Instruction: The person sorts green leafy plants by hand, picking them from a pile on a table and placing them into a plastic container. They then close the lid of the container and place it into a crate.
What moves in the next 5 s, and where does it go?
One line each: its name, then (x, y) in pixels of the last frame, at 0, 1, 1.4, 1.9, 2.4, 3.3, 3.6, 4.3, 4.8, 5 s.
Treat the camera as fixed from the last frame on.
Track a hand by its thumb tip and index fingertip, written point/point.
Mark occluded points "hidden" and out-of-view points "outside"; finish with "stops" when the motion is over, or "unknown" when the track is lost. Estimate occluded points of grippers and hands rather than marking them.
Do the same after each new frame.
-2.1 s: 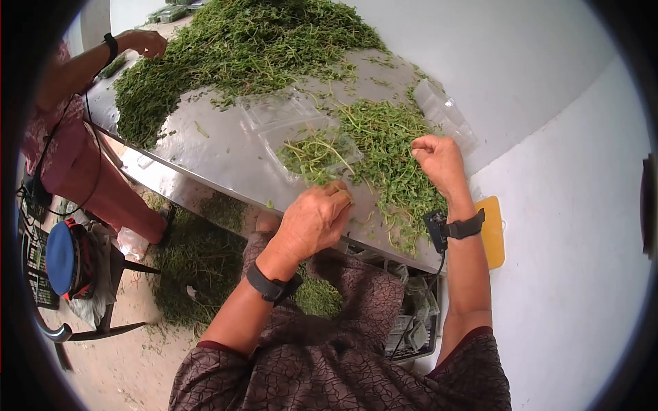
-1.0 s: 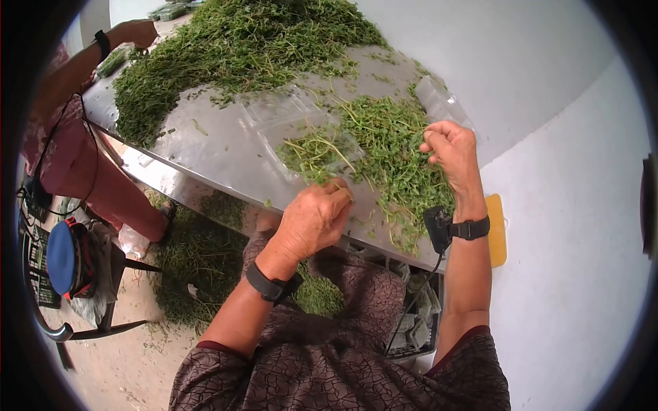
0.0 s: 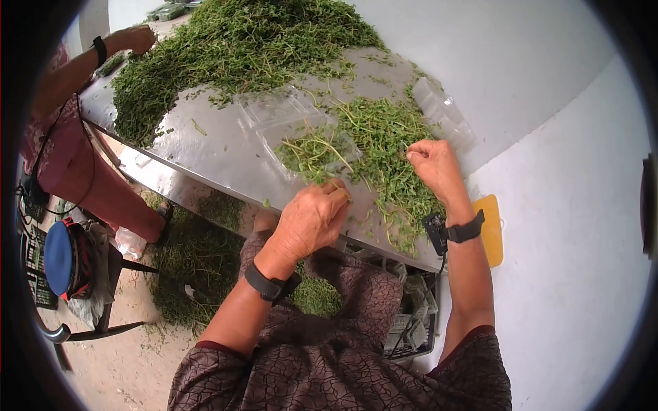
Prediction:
clear plastic clamshell container: (301, 138) (301, 138) (301, 138) (301, 138) (301, 138) (301, 138) (301, 138) (318, 157) (321, 193) (319, 197)
small bunch of green stems: (313, 154) (313, 154) (313, 154) (313, 154) (313, 154) (313, 154) (313, 154) (326, 175) (340, 215) (334, 215)
dry tan leaf: hidden (410, 148) (405, 175) hidden hidden hidden hidden hidden hidden hidden
left hand: (343, 207)/(342, 202) (340, 208)/(341, 202) (337, 207)/(341, 199) (338, 207)/(341, 200) (339, 208)/(341, 202) (345, 207)/(339, 205) (342, 208)/(340, 201) (361, 216)/(366, 205) (314, 180)/(338, 182) (259, 183)/(284, 187)
right hand: (407, 157)/(406, 157) (417, 150)/(414, 152) (416, 177)/(410, 180) (406, 173)/(407, 157) (415, 142)/(413, 138) (369, 126)/(372, 117) (353, 146)/(356, 159) (368, 184)/(362, 192) (377, 216)/(369, 219) (381, 219)/(371, 221)

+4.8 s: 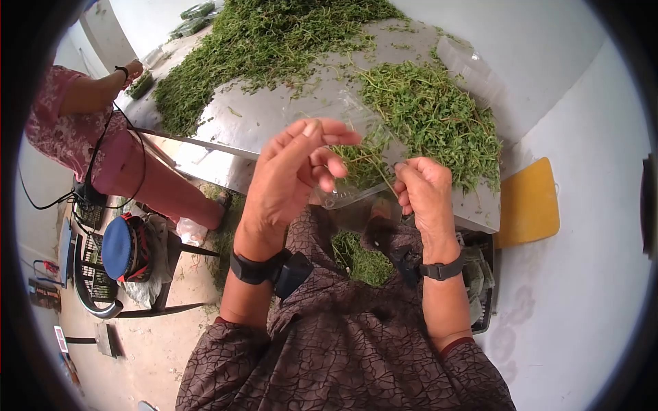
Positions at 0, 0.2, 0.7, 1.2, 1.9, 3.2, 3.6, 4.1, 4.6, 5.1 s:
clear plastic clamshell container: (347, 151) (346, 155) (352, 166) (343, 177) (342, 179) (355, 192) (352, 190) (359, 195) stops
small bunch of green stems: (360, 164) (354, 165) (358, 174) (349, 187) (346, 191) (354, 204) (353, 208) (356, 215) (353, 211) (348, 212)
left hand: (313, 125)/(340, 126) (266, 133)/(290, 135) (330, 187)/(313, 170) (323, 192)/(321, 173) (326, 198)/(319, 175) (338, 209)/(330, 184) (333, 205)/(332, 186) (337, 208)/(336, 188) (336, 213)/(331, 188) (345, 222)/(332, 190)
right hand: (398, 163)/(393, 169) (404, 167)/(397, 172) (407, 182)/(401, 187) (406, 203)/(404, 196) (378, 236)/(374, 228) (377, 241)/(377, 230) (398, 241)/(397, 238) (393, 238)/(389, 230) (382, 247)/(376, 237) (358, 255)/(364, 230)

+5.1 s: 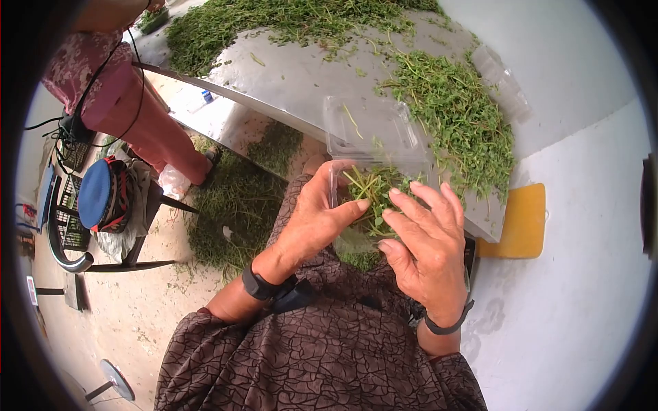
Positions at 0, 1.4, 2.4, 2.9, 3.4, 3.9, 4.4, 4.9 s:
clear plastic clamshell container: (378, 177) (370, 169) (355, 144) (346, 138) (352, 140) (360, 140) (363, 141) (354, 150)
small bunch of green stems: (378, 193) (372, 188) (360, 165) (352, 162) (359, 163) (366, 164) (368, 174) (360, 181)
long leafy green sprig: hidden hidden hidden (437, 87) (468, 81) (499, 67) (397, 142) (362, 160)
left hand: (368, 202)/(356, 166) (349, 175)/(345, 157) (328, 148)/(324, 132) (320, 146)/(319, 132) (327, 146)/(325, 133) (332, 141)/(334, 131) (330, 134)/(337, 131) (326, 141)/(336, 139)
right hand: (381, 241)/(392, 215) (374, 244)/(383, 213) (468, 119)/(472, 96) (442, 93)/(446, 89) (484, 77)/(481, 73) (525, 68)/(515, 62) (439, 131)/(432, 114) (392, 197)/(393, 163)

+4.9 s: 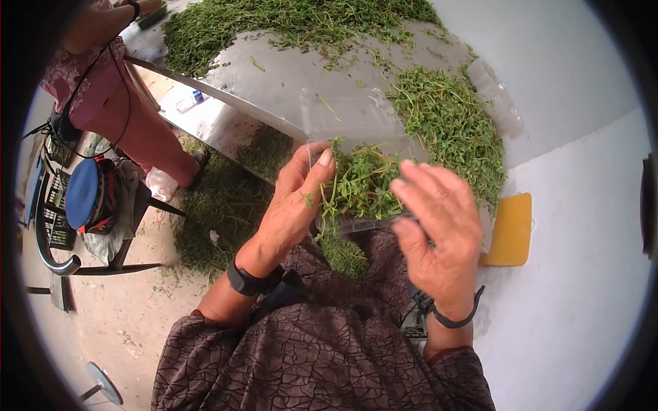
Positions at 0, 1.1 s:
left hand: (329, 155)/(335, 151) (332, 170)/(344, 162)
right hand: (395, 215)/(398, 184) (341, 252)/(351, 225)

